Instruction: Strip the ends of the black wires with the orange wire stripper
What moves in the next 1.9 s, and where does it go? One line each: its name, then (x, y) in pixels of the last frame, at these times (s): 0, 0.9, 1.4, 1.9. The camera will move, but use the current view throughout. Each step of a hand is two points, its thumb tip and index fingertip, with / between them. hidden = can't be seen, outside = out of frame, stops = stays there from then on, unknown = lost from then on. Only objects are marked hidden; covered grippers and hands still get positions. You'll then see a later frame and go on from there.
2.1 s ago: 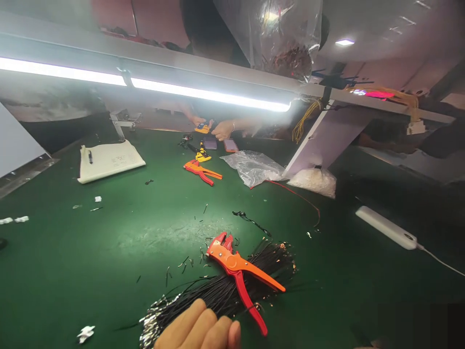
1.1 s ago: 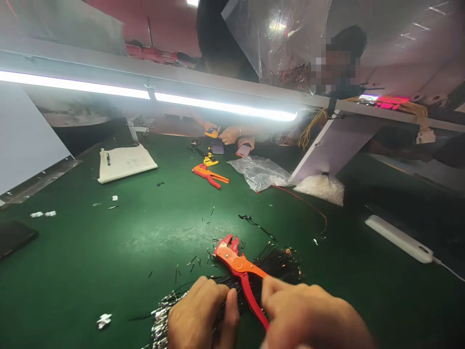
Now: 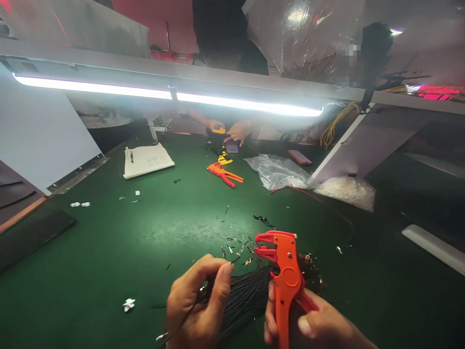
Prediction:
orange and red wire stripper: (288, 276) (274, 298) (273, 308) (274, 313)
left hand: (223, 269)/(231, 281) (251, 297)/(251, 331) (250, 308)/(251, 342) (251, 309)/(251, 339)
right hand: (304, 338)/(271, 299) outside/(268, 343) (279, 343)/(266, 345) (282, 333)/outside

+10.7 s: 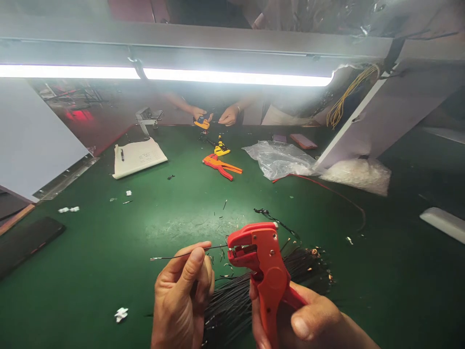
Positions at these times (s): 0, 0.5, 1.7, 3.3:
orange and red wire stripper: (273, 276) (274, 274) (268, 285) (268, 295)
black wire with metal terminal: (193, 252) (196, 249) (190, 256) (177, 282)
left hand: (201, 246)/(208, 245) (201, 247)/(208, 246) (197, 249)/(199, 265) (211, 266)/(210, 289)
right hand: (301, 332)/(251, 300) (300, 330)/(251, 300) (291, 343)/(244, 307) outside/(248, 329)

